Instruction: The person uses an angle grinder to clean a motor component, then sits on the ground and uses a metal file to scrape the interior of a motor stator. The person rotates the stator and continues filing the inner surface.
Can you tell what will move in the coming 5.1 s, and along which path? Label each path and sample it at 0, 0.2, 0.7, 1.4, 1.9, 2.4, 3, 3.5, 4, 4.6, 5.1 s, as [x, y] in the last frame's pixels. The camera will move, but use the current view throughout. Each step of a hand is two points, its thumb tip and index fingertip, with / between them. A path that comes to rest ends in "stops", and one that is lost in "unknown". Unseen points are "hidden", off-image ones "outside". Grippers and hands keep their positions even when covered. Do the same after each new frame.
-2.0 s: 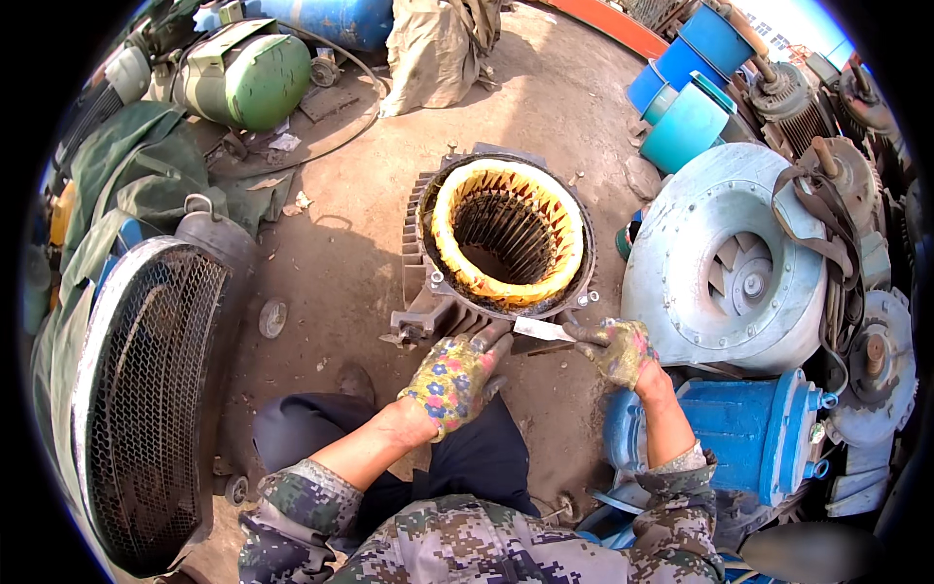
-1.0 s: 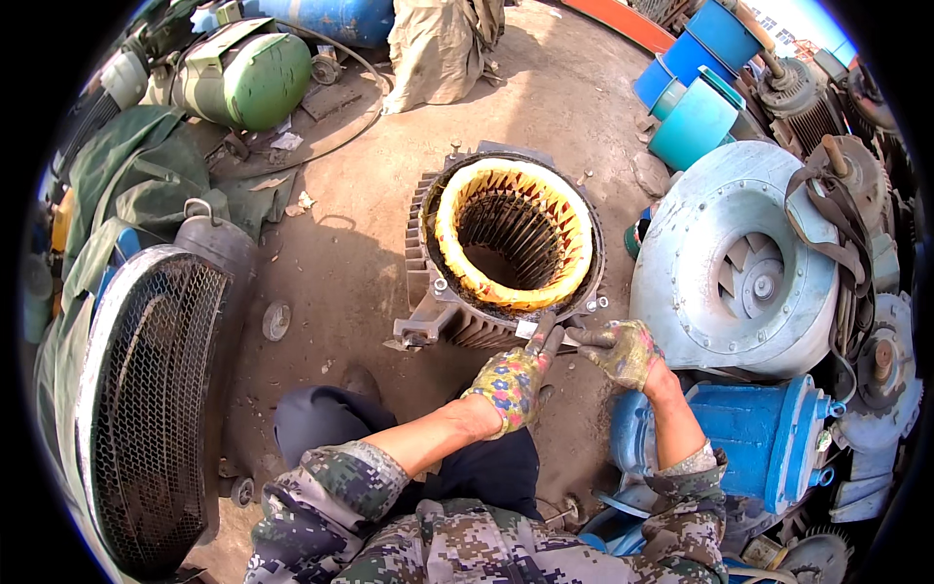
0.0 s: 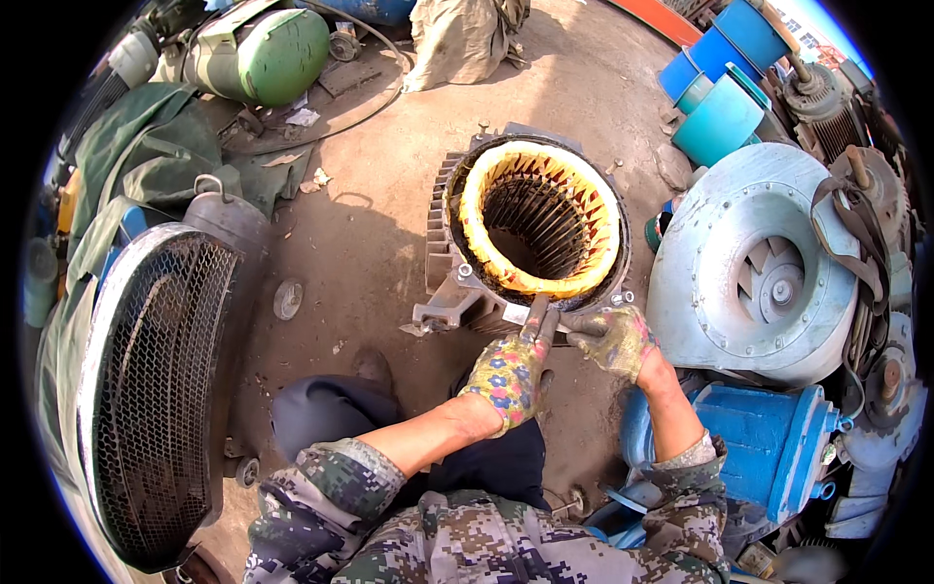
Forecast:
flat metal file: [559, 324] [536, 351] [588, 379] [609, 340] [591, 334] [587, 332] [564, 328] [551, 372] [586, 326] [569, 332] [608, 342]
left hand: [535, 376]/[540, 312] [536, 390]/[550, 337] [509, 384]/[521, 353] [524, 391]/[527, 343] [509, 356]/[497, 307] [491, 342]/[489, 293] [480, 343]/[488, 300] [470, 386]/[469, 375] [476, 392]/[478, 382] [478, 405]/[473, 394] [480, 404]/[471, 390]
right hand: [568, 343]/[557, 325] [562, 362]/[557, 348] [634, 391]/[617, 357] [588, 324]/[578, 318] [563, 317]/[551, 314] [556, 317]/[545, 313] [537, 311]/[524, 306] [525, 361]/[514, 353] [561, 313]/[548, 309] [542, 317]/[529, 309] [583, 328]/[569, 322]

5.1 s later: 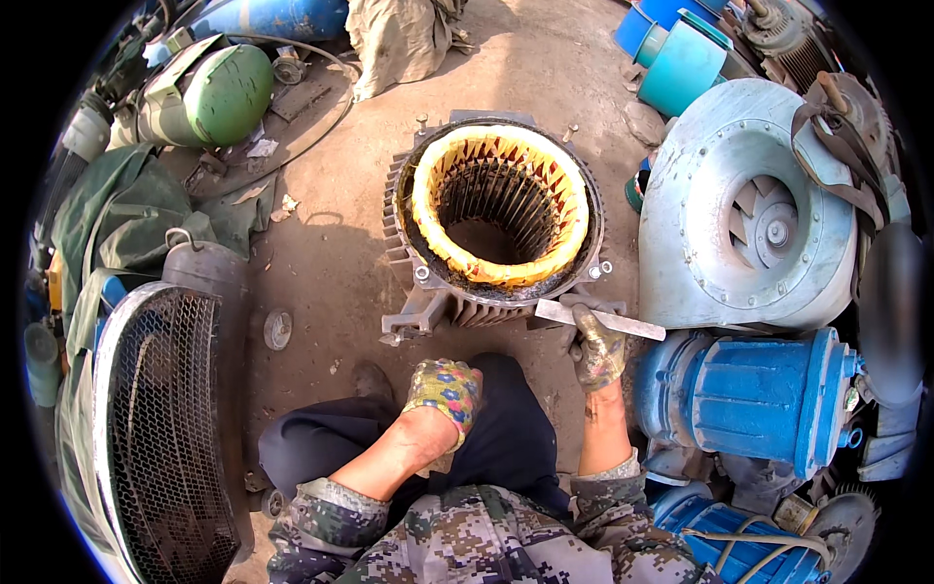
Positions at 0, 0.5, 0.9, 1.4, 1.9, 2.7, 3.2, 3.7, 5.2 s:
flat metal file: [601, 320] [560, 313] [585, 312] [587, 313] [529, 315] [566, 361] [613, 310] [585, 297] [539, 332]
left hand: [479, 402]/[468, 388] [472, 413]/[473, 402] [482, 413]/[478, 404] [465, 422]/[472, 408] [469, 437]/[475, 414] [521, 383]/[507, 383] [516, 378]/[497, 383] [509, 404]/[502, 401] [481, 388]/[458, 388]
right hand: [572, 309]/[558, 304] [541, 305]/[530, 301] [553, 302]/[540, 299] [554, 304]/[540, 300] [492, 312]/[482, 306] [556, 366]/[540, 359] [593, 305]/[586, 304] [576, 291]/[575, 293] [518, 332]/[515, 316]

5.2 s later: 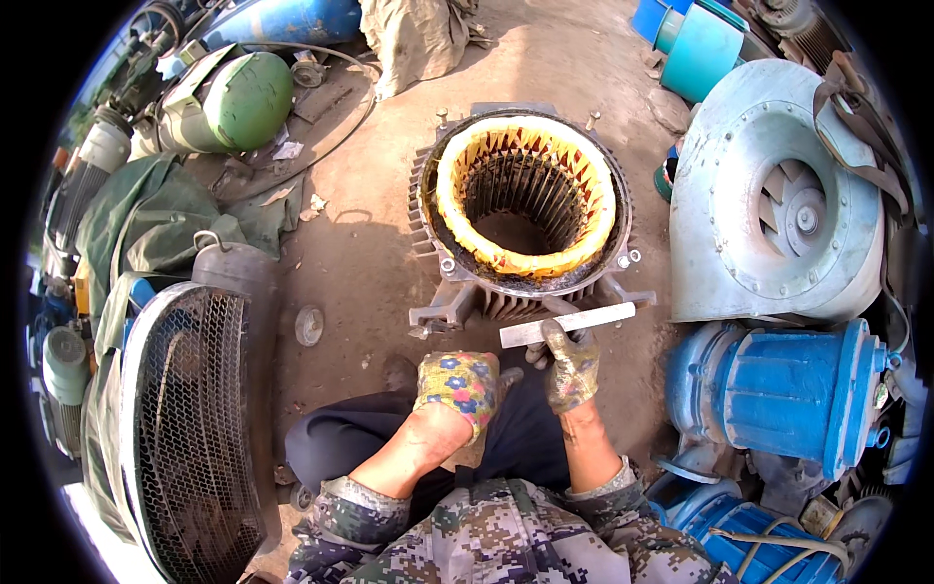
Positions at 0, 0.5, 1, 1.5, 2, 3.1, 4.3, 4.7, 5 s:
flat metal file: [568, 323] [582, 355] [569, 413] [565, 381] [578, 345] [571, 338] [584, 352] stops
left hand: [509, 381]/[487, 380] [525, 372]/[511, 373] [535, 386]/[532, 386] [542, 328]/[543, 321] [566, 352]/[597, 321] [587, 322]/[595, 294] [596, 319]/[594, 295] stops
right hand: [547, 323]/[543, 307] [612, 337]/[615, 316] [554, 423]/[555, 418] [569, 411]/[572, 371] [570, 352]/[561, 344] [577, 329]/[561, 328] [589, 327]/[573, 327] stops

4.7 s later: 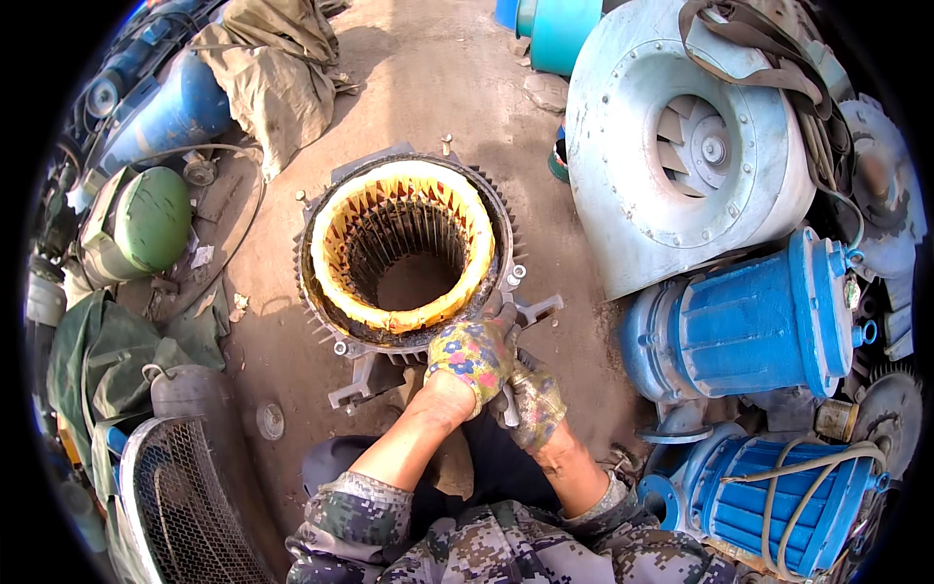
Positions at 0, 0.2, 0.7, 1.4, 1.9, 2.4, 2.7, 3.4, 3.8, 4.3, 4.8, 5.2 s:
flat metal file: [508, 372] [508, 372] [471, 372] [412, 342] [423, 345] [417, 336] [406, 328] [400, 320] [391, 328] [370, 320] [391, 318] [412, 320]
left hand: [509, 339]/[506, 314] [507, 342]/[501, 318] [461, 420]/[450, 372] [433, 402]/[407, 360] [432, 392]/[404, 354] [441, 397]/[430, 372] [452, 412]/[438, 379] [450, 419]/[442, 381] [454, 437]/[446, 397] [450, 440]/[442, 401] [439, 462]/[431, 422] [448, 424]/[440, 381]
right hand: [502, 355]/[492, 357] [503, 357]/[490, 360] [490, 396]/[477, 367] [433, 366]/[413, 341] [433, 361]/[415, 339] [444, 360]/[421, 333] [434, 347]/[408, 324] [431, 322]/[404, 308] [423, 338]/[399, 317] [397, 337]/[372, 311] [414, 334]/[392, 302] [432, 332]/[409, 310]

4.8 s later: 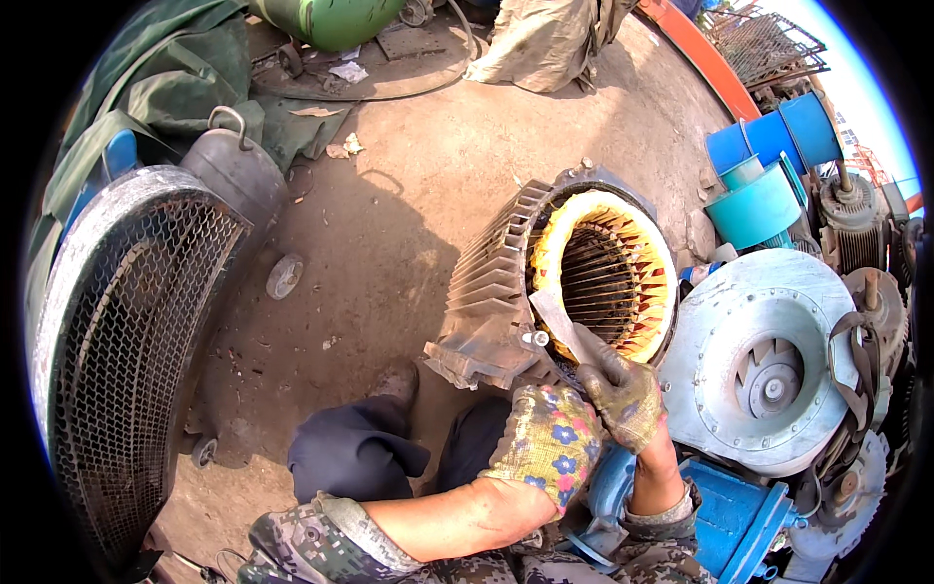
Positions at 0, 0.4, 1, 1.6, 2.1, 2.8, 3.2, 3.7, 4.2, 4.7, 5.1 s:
flat metal file: [574, 340] [582, 356] [577, 349] [575, 342] [549, 328] [557, 344] [543, 324] [540, 311] [550, 278] [539, 309] [573, 341]
left hand: [546, 495]/[556, 456] [584, 471]/[594, 431] [584, 464]/[594, 423] [580, 438]/[590, 394] [535, 378]/[536, 322] [526, 346]/[539, 319] [520, 340]/[529, 300] [517, 338]/[531, 286] [492, 261]/[499, 208] [511, 227]/[513, 237] [439, 294]/[460, 257]
right hand: [585, 372]/[585, 330] [594, 380]/[586, 346] [594, 370]/[582, 339] [586, 370]/[583, 330] [561, 365]/[558, 333] [566, 360]/[561, 328] [550, 345]/[546, 314] [548, 334]/[543, 305] [549, 310]/[543, 272] [564, 352]/[561, 304] [590, 362]/[586, 339]

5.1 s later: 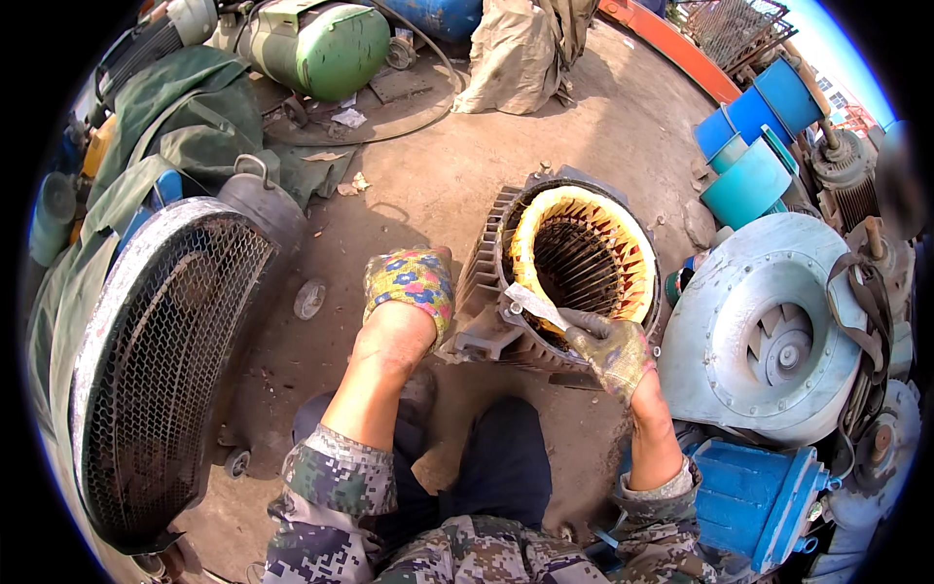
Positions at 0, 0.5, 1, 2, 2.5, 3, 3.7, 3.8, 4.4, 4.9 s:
flat metal file: [555, 317] [549, 322] [542, 304] [513, 299] [514, 290] [519, 281] [509, 281] [508, 277] [503, 273] [504, 286]
left hand: [427, 282]/[444, 253] [442, 290]/[443, 279] [452, 294]/[455, 282] [488, 309]/[498, 271] [488, 303]/[499, 264] [494, 286]/[505, 246] [491, 299]/[502, 258] [491, 293]/[504, 256] [482, 288]/[504, 249] [480, 290]/[502, 259]
right hand: [571, 332]/[568, 315] [554, 327]/[552, 309] [550, 314]/[552, 298] [518, 327]/[519, 302] [519, 311]/[516, 286] [530, 295]/[531, 279] [514, 296]/[518, 281] stops

